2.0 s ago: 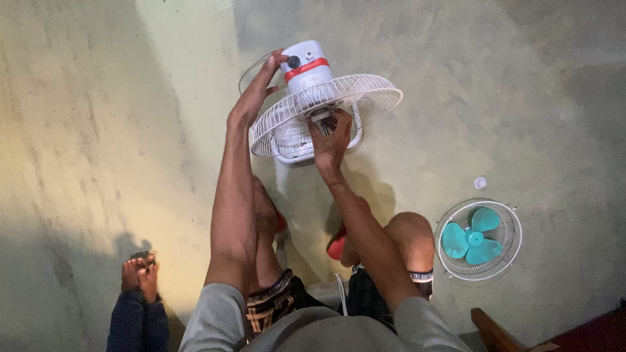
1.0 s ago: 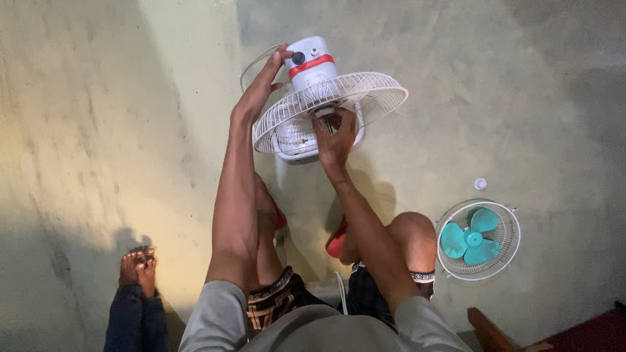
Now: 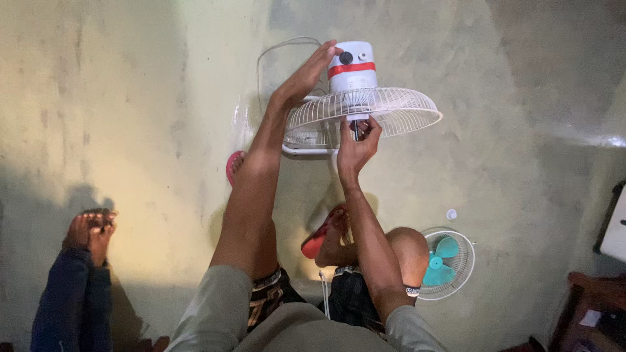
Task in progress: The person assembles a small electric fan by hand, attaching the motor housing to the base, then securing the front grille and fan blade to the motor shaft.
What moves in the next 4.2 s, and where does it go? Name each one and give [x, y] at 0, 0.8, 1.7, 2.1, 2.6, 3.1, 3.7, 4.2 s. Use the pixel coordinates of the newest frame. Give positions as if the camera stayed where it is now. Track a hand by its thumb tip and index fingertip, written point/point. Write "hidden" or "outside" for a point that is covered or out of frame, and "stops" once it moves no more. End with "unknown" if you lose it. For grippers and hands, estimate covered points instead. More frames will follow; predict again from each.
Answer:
right hand: [342, 118]/[365, 115] [341, 125]/[366, 118] [350, 120]/[365, 123] [349, 120]/[365, 122] [345, 122]/[365, 119] [357, 117]/[358, 123] [343, 121]/[368, 120] [349, 118]/[365, 122]

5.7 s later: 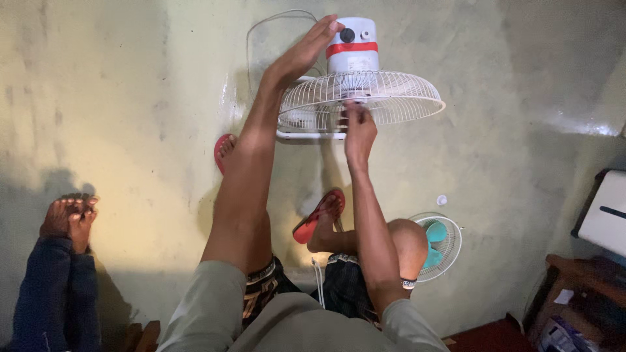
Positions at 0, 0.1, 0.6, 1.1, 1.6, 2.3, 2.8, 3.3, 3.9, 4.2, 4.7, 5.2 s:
right hand: [347, 102]/[353, 107] [337, 106]/[367, 103] [363, 99]/[352, 106] [340, 106]/[368, 104] [370, 102]/[343, 113] [371, 100]/[342, 111] [354, 101]/[358, 105] [338, 108]/[371, 103] [361, 100]/[358, 106] [369, 104]/[350, 105] [345, 103]/[367, 103] [359, 101]/[360, 105]

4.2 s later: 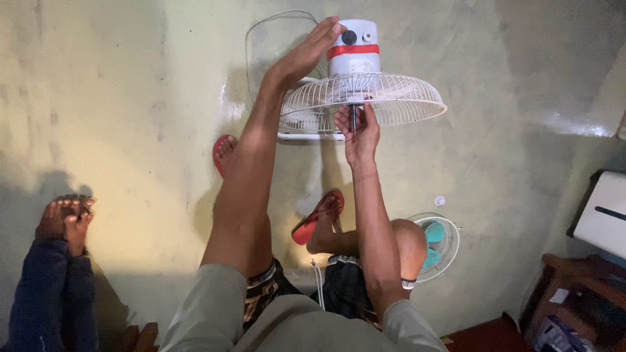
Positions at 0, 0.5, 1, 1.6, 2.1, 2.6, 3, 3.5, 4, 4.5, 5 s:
white fan body with rear grille and stand: [354, 76] [356, 76] [354, 76] [355, 74] [358, 76] [355, 75] [356, 75] [354, 74] [351, 71] [340, 106] [340, 106]
white plastic grille lock nut: [356, 100] [358, 100] [358, 99] [358, 99] [361, 100] [360, 99] [362, 98] [360, 97] [351, 120] stops
left hand: [333, 30]/[345, 32] [334, 30]/[345, 32] [332, 29]/[343, 31] [333, 31]/[344, 30] [336, 32]/[341, 23] [334, 33]/[342, 27] [334, 32]/[344, 29] [332, 30]/[343, 30] [329, 25]/[339, 25] [343, 53]/[365, 35] [432, 249]/[436, 243]
right hand: [369, 104]/[350, 105] [346, 103]/[367, 103] [360, 101]/[360, 106] [371, 103]/[356, 102] [344, 105]/[368, 105] [348, 104]/[366, 105] [357, 102]/[364, 104] [360, 99]/[360, 103] [367, 122]/[363, 117] [419, 143]/[412, 134] [411, 214]/[409, 209]

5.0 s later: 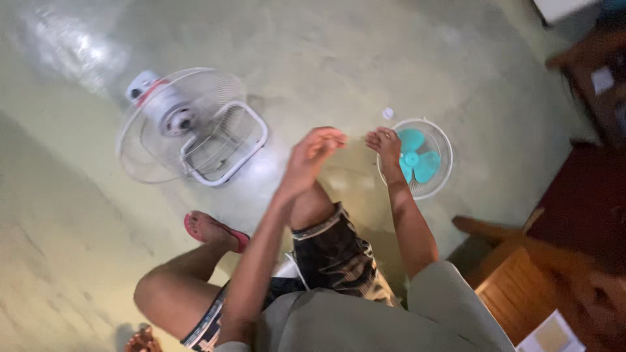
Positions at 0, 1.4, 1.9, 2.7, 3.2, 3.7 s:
teal three-blade fan propeller: [412, 158] [411, 157] [419, 127] [171, 220] [175, 233] [173, 215]
left hand: [333, 144]/[340, 136] [374, 152]/[375, 153] [351, 149]/[355, 143] [132, 213]/[169, 182] [177, 199]/[211, 179] [177, 200]/[209, 181]
right hand: [379, 128]/[377, 125] [392, 168]/[390, 168] [396, 158]/[394, 157] [259, 202]/[254, 197] [259, 219]/[254, 216] [271, 184]/[265, 173]

